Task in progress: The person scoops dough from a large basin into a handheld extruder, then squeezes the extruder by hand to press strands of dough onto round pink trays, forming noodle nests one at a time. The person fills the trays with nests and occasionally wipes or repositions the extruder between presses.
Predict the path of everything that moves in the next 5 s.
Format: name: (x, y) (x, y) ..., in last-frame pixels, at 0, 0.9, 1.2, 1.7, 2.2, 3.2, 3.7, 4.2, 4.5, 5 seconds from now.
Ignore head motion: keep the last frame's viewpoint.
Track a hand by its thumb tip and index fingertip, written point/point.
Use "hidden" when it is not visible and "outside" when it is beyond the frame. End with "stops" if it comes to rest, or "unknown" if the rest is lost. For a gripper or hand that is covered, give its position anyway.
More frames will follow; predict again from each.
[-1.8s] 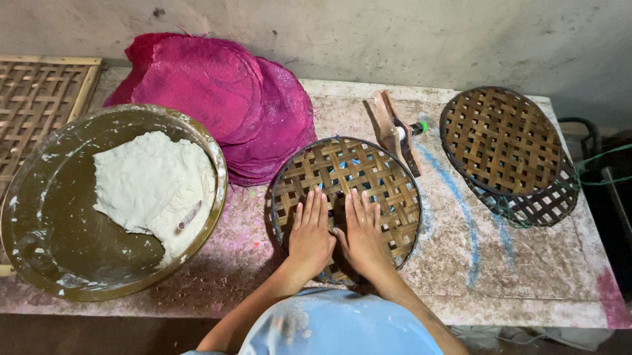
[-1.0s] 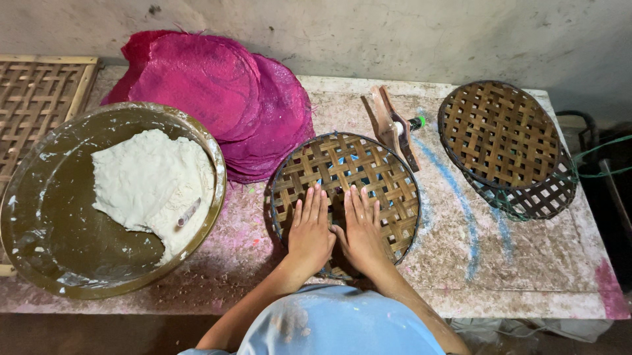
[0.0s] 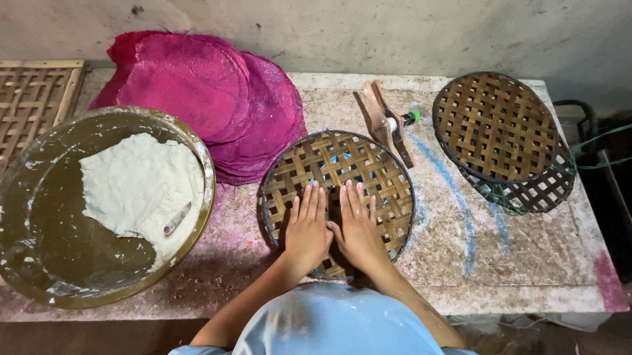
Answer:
wooden dough extruder: (387, 124) (386, 125) (420, 123) (539, 221) (551, 244) (383, 209) (321, 216) (312, 206) (323, 210) (328, 197)
round pink mesh mat: (183, 87) (183, 87) (182, 82) (182, 81) (201, 83) (324, 195) (336, 194) stops
left hand: (328, 229)/(320, 188) (213, 98)/(217, 103) (214, 105)/(218, 108) (206, 98)/(206, 99) (249, 85)/(254, 73) (304, 219)/(312, 190) (246, 166)/(264, 175) (241, 165)/(259, 175) (251, 173)/(268, 179) (292, 190)/(318, 200)
right hand: (328, 224)/(344, 188) (389, 154)/(404, 139) (428, 141)/(428, 142) (531, 272)/(511, 256) (534, 296)/(520, 272) (415, 252)/(386, 259) (364, 215)/(374, 250) (347, 212)/(360, 236) (357, 211)/(374, 237) (363, 202)/(375, 226)

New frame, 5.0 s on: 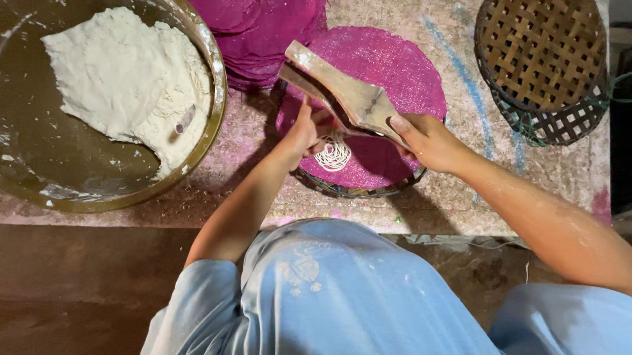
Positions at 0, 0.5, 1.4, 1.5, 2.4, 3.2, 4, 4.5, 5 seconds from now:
wooden dough extruder: (360, 108) (339, 103) (332, 75) (329, 69) (314, 73) (46, 143) outside outside outside
narrow brown dough spatula: (184, 121) (184, 121) (184, 121) (184, 121) (184, 121) (184, 121) (213, 112) (97, 50) (124, 137)
left hand: (308, 101)/(333, 116) (233, 39)/(264, 52) (233, 36)/(256, 46) (232, 23)/(256, 31) (287, 133)/(289, 91) outside/(48, 125) (18, 99)/outside (22, 99)/outside (34, 103)/(10, 89)
right hand: (396, 118)/(401, 147) (376, 103)/(385, 141) (364, 77)/(379, 100) (365, 71)/(376, 88) (366, 125)/(367, 101) (200, 142)/(230, 128) (240, 123)/(247, 121) (124, 70)/(116, 52) (139, 153)/(144, 145)

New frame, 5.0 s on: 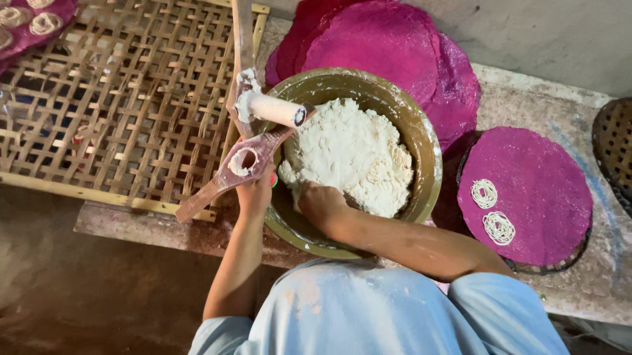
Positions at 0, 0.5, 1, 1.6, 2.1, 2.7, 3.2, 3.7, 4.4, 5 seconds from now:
wooden dough extruder: (249, 140) (302, 149) (328, 164) (313, 115) (334, 148) (337, 156) (334, 151) (312, 117) (280, 86) (472, 225)
narrow brown dough spatula: (299, 189) (396, 187) (394, 180) (378, 150) (390, 161) (400, 163) (396, 167) (353, 163) (371, 146) (364, 144)
left hand: (271, 159)/(260, 148) (308, 156)/(302, 128) (329, 178)/(331, 158) (316, 139)/(310, 108) (330, 161)/(325, 113) (325, 146)/(339, 144) (344, 173)/(350, 137) (321, 135)/(311, 100) (302, 122)/(299, 107) (450, 240)/(458, 220)
right hand: (311, 204)/(312, 198) (411, 190)/(386, 193) (392, 192)/(377, 181) (384, 172)/(375, 147) (406, 173)/(399, 172) (404, 177)/(397, 168) (386, 174)/(379, 157) (364, 186)/(357, 157) (389, 167)/(385, 140) (543, 247)/(553, 211)

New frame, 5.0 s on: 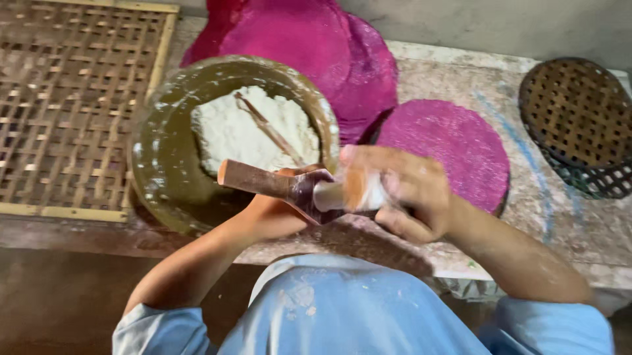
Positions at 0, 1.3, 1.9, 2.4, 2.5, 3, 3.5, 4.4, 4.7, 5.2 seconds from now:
wooden dough extruder: (331, 193) (504, 159) (462, 170) (435, 154) (440, 148) (440, 142) (438, 140) (433, 123) (430, 118) (435, 111)
round pink mesh mat: (442, 163) (432, 173) (451, 161) stops
left hand: (328, 212)/(336, 191) (379, 181)/(368, 161) (400, 109)/(426, 95) (371, 101)/(378, 104) (373, 96)/(382, 99) (371, 88)/(384, 89) (383, 150)/(387, 151) (365, 70)/(384, 79) (358, 63)/(379, 73) (388, 81)/(408, 91)
right hand: (387, 205)/(369, 165) (529, 217)/(490, 190) (509, 189)/(476, 221) (470, 169)/(468, 202) (470, 164)/(472, 194) (468, 157)/(469, 184) (469, 158)/(464, 176) (464, 134)/(463, 161) (459, 129)/(457, 158) (468, 125)/(470, 148)

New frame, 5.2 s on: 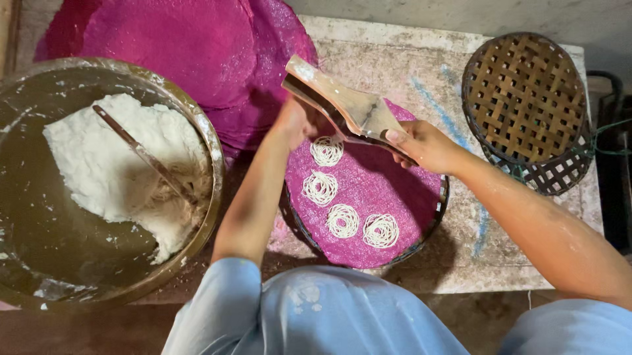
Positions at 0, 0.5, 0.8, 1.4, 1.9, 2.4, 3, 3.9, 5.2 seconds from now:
wooden dough extruder: (355, 114) (380, 109) (383, 112) (373, 97) (390, 93) (408, 87) (416, 109) (430, 102) (412, 163)
left hand: (301, 75)/(329, 86) (312, 116)/(307, 97) (304, 38)/(331, 54) (304, 29)/(322, 44) (319, 31)/(358, 40) (356, 95)/(351, 76) (354, 30)/(370, 56) (370, 40)/(405, 50) (404, 229)/(418, 186)
right hand: (389, 133)/(397, 156) (412, 132)/(404, 155) (420, 124)/(418, 155) (406, 110)/(406, 136) (420, 106)/(423, 129) (433, 110)/(430, 127) (443, 124)/(441, 146) (463, 119)/(463, 140) (435, 189)/(403, 223)

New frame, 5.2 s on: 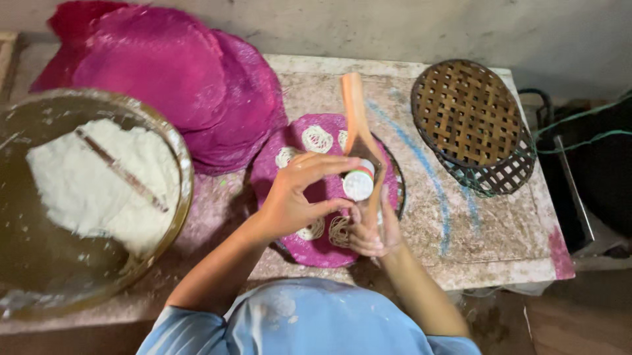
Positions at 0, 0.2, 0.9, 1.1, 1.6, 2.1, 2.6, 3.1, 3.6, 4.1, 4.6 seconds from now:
wooden dough extruder: (362, 163) (329, 183) (104, 291) (38, 347) (15, 247) (68, 210) (13, 212) (19, 194) (22, 165) (37, 183) (24, 168)
narrow brown dough spatula: (122, 171) (122, 171) (122, 171) (122, 171) (122, 171) (122, 171) (175, 158) (76, 166) (138, 190) (133, 162) (90, 162)
left hand: (348, 209)/(351, 166) (318, 239)/(322, 203) (112, 306)/(131, 287) (51, 345)/(71, 323) (3, 259)/(37, 235) (60, 246)/(78, 228) (16, 247)/(25, 229) (26, 230)/(33, 214) (42, 199)/(46, 186) (67, 206)/(6, 150) (60, 202)/outside
right hand: (387, 186)/(359, 216) (352, 204)/(334, 244) (157, 311)/(171, 261) outside/(68, 299) (109, 254)/(94, 245) (112, 179)/(75, 159) (189, 163)/(202, 164) (112, 176)/(75, 152) (149, 198)/(141, 177) (155, 171)/(148, 152) (136, 176)/(73, 150)

